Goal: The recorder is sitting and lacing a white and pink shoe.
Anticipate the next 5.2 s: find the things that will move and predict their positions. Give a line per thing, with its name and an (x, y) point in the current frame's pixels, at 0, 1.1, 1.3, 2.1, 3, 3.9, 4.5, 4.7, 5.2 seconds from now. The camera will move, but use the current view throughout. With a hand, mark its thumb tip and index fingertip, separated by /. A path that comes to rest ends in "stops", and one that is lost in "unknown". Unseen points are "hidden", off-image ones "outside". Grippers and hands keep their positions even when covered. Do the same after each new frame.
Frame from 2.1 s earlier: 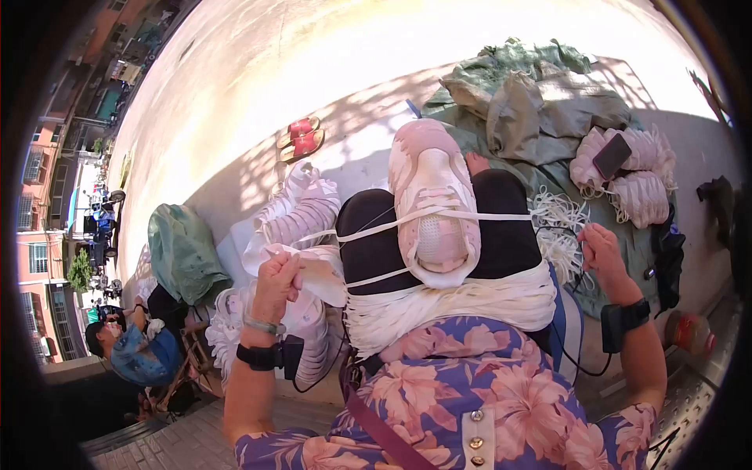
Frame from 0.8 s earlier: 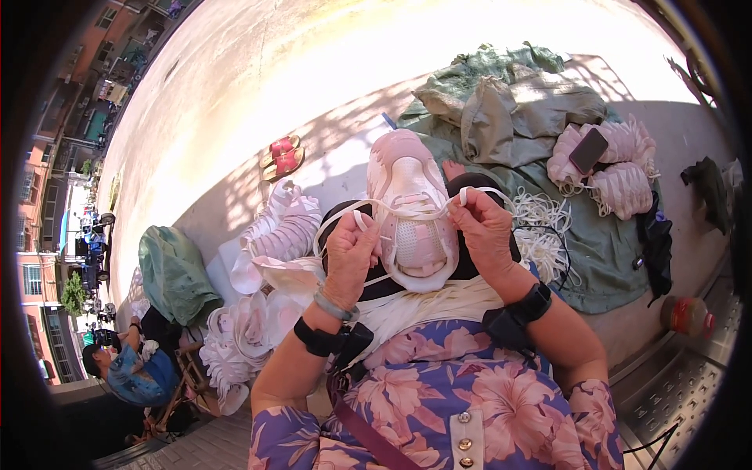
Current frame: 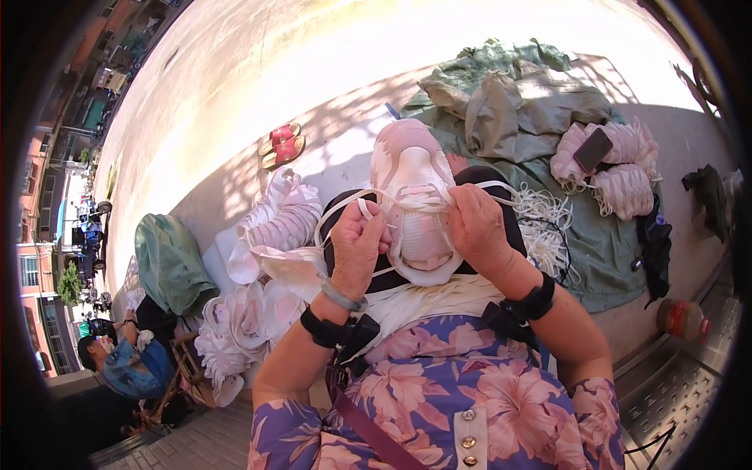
white and pink shoe: (417, 200) (414, 196) (428, 195) (421, 178) (412, 172) (416, 199) stops
white shoelace: (418, 203) (417, 201) (430, 202) (451, 188) (448, 189) (421, 207) (419, 209) (418, 210) (438, 211)
left hand: (382, 212)/(381, 213) (382, 199)/(379, 195) (397, 204)/(395, 201) (396, 226)/(390, 214) (381, 218)/(377, 203) (378, 197)/(363, 173) (367, 198)/(376, 209) (388, 218)/(387, 215) (418, 223)/(416, 209)
right hand: (454, 204)/(452, 197) (446, 208)/(460, 208) (456, 212)/(469, 210) (396, 230)/(396, 225) (390, 235)/(392, 227) (468, 240)/(469, 222) (468, 232)/(467, 226) (514, 233)/(511, 226) (467, 259)/(475, 222)

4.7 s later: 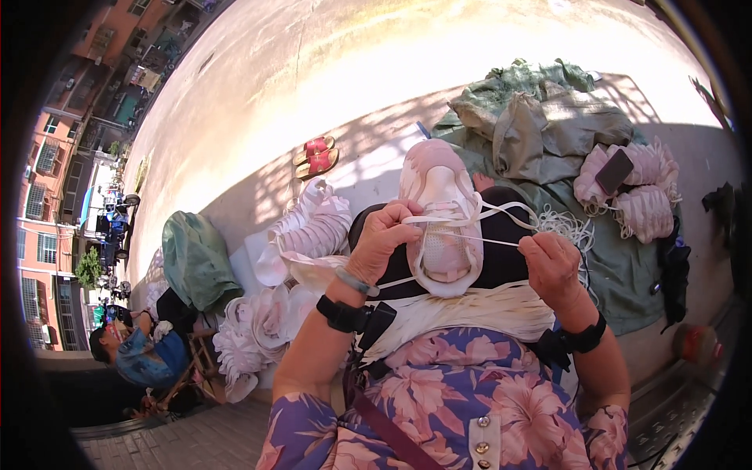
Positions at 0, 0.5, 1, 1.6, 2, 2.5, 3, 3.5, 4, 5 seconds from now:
white and pink shoe: (442, 216) (445, 212) (446, 205) (450, 196) (441, 198) (442, 207) (445, 216) (440, 215) stops
white shoelace: (444, 224) (462, 226) (468, 214) (475, 208) (487, 208) (490, 223) (442, 229) (443, 226) (443, 226) (434, 244)
left hand: (416, 230)/(415, 227) (444, 236)/(443, 224) (454, 215)/(452, 208) (465, 220)/(463, 213) (482, 224)/(478, 217) (477, 234)/(469, 220) (260, 282)/(258, 282) (399, 235)/(395, 227) (419, 240)/(409, 242) (427, 266)/(414, 264)
right hand: (532, 250)/(529, 244) (487, 273)/(496, 239) (470, 229)/(477, 212) (477, 227)/(480, 214) (498, 233)/(490, 220) (491, 240)/(493, 222) (472, 251)/(482, 231) (482, 232)/(481, 219) (471, 217)/(471, 222) (463, 236)/(447, 248)

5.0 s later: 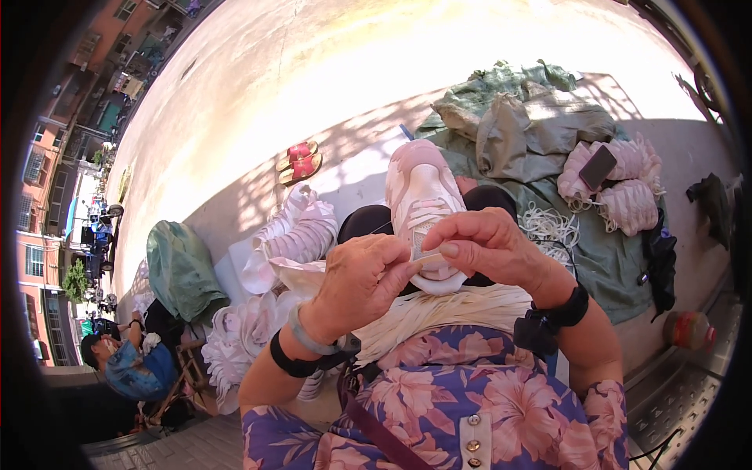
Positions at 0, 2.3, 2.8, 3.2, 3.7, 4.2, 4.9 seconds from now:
white shoelace: (425, 241) (410, 228) (426, 224) (429, 219) (430, 219) (435, 215) (437, 212)
left hand: (419, 263)/(406, 262) (136, 210)/(140, 209) (371, 221)/(376, 228) (416, 250)/(418, 246) (419, 249)/(413, 244) (425, 241)/(424, 233) (429, 234)/(429, 226)

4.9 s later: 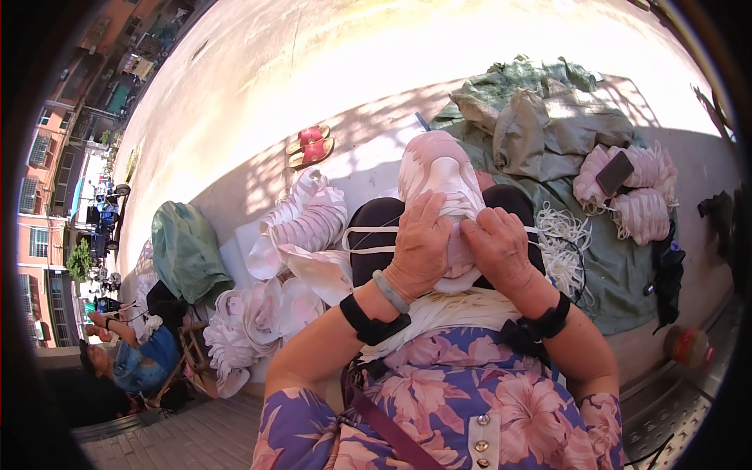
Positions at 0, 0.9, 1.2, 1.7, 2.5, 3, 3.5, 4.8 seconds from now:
white shoelace: (455, 210) (461, 223) (472, 219) (452, 227) (467, 227) (451, 211) stops
left hand: (445, 232)/(446, 224) (442, 233)/(443, 223) (436, 235)/(439, 222) (418, 237)/(419, 223) (442, 236)/(444, 223) (434, 245)/(439, 233) (435, 244)/(445, 230) (436, 241)/(439, 226)
right hand: (472, 236)/(470, 231) (499, 223)/(500, 224) (575, 242)/(579, 242) (496, 238)/(499, 238) (539, 189)/(533, 181) (473, 253)/(471, 242) (471, 241)/(474, 236) (465, 234)/(465, 230)

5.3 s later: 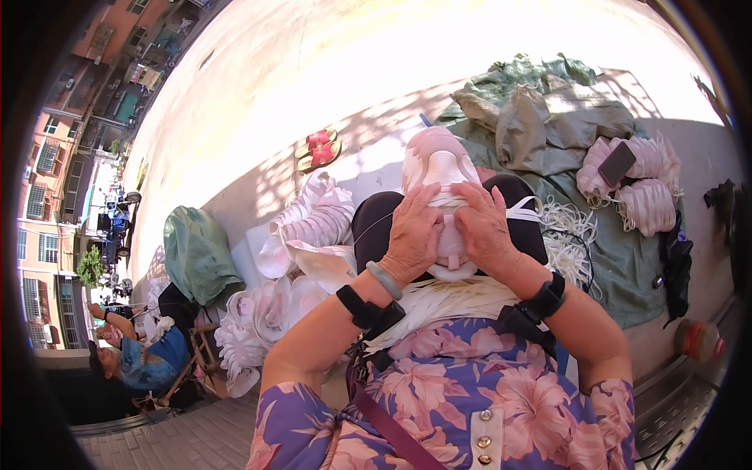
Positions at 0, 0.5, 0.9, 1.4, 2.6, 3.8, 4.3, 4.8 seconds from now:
white shoelace: (448, 199) (448, 197) (448, 198) (449, 199) (450, 200) (456, 216) (452, 217) (447, 220)
left hand: (438, 226)/(439, 218) (439, 221)/(439, 214) (439, 220)/(439, 213) (442, 220)/(440, 212) (439, 229)/(445, 213) (364, 216)/(363, 217) (375, 237)/(372, 215) (317, 222)/(318, 213)
right hand: (460, 226)/(461, 223) (466, 232)/(466, 225) (462, 226)/(462, 218) (463, 224)/(465, 217) (471, 227)/(473, 223) (499, 213)/(500, 203) (492, 200)/(491, 200) (482, 219)/(488, 215)

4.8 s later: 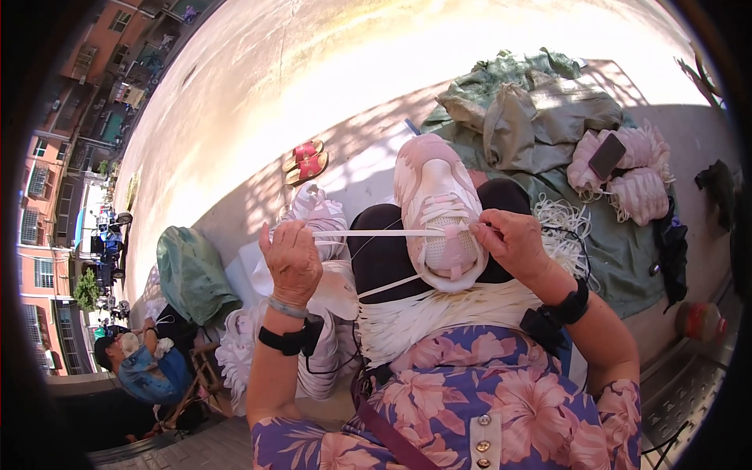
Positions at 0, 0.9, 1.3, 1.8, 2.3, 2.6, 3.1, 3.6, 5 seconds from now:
left hand: (309, 240)/(309, 232) (324, 269)/(320, 262) (424, 263)/(414, 229) (425, 254)/(415, 213) (421, 258)/(420, 220) (424, 254)/(417, 218) (397, 233)/(389, 236) (399, 239)/(391, 243) (391, 257)/(390, 269)
right hand: (476, 227)/(482, 222) (473, 250)/(477, 226) (468, 240)/(474, 230) (465, 237)/(463, 210) (468, 244)/(454, 211) (469, 239)/(468, 220) (469, 238)/(473, 238) (484, 232)/(490, 232) (484, 245)/(482, 257)

